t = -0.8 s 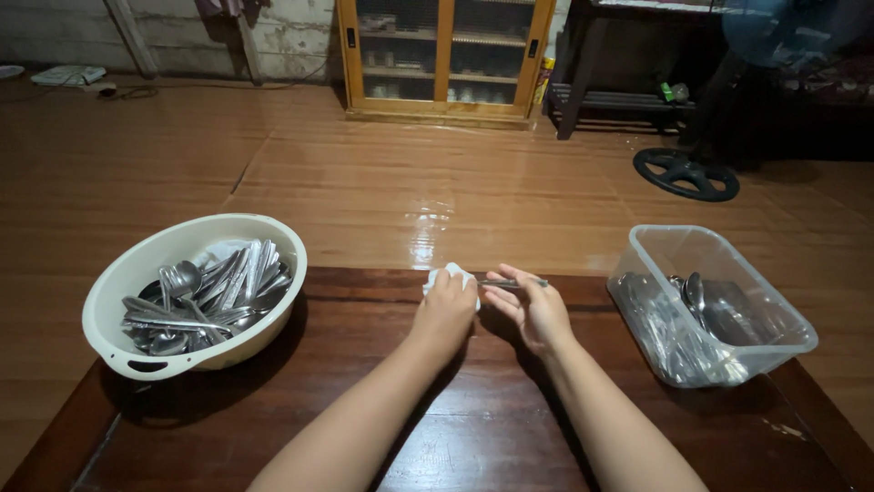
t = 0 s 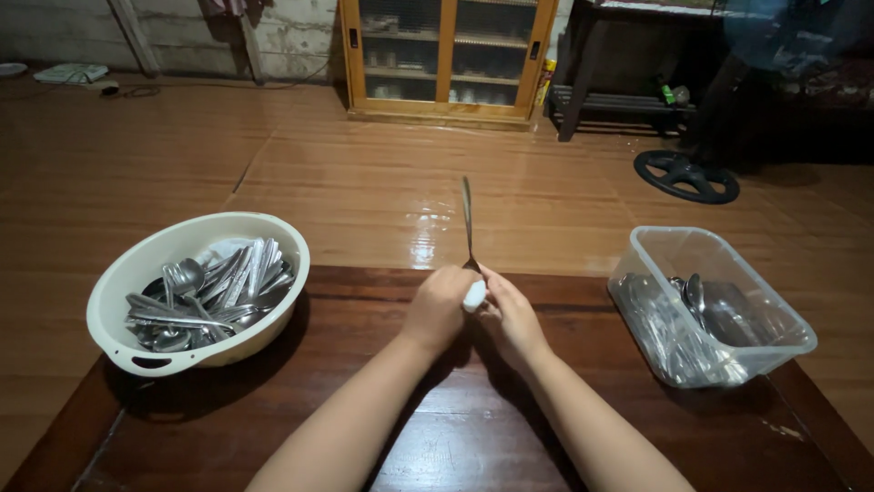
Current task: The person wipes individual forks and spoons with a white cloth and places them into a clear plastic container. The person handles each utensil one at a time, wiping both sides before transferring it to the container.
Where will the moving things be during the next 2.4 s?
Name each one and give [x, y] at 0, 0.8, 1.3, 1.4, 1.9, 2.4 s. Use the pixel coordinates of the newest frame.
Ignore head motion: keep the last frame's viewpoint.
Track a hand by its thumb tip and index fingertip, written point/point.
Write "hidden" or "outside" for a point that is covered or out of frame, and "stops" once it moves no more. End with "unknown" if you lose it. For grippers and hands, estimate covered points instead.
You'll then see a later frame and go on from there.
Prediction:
metal spoon: [470, 238] [462, 274] [470, 283] [470, 284] [496, 283] [487, 281]
white cloth: [474, 295] [484, 293] [442, 269] [439, 268] [485, 286] [457, 325]
left hand: [470, 286]/[482, 283] [474, 293]/[491, 271] [456, 271]/[462, 262] [453, 266]/[459, 258] [486, 305]/[490, 250] [468, 295]/[464, 303]
right hand: [495, 279]/[484, 266] [502, 291]/[496, 283] [501, 288]/[492, 281] [506, 292]/[497, 285] [505, 288]/[487, 273] [529, 269]/[543, 247]

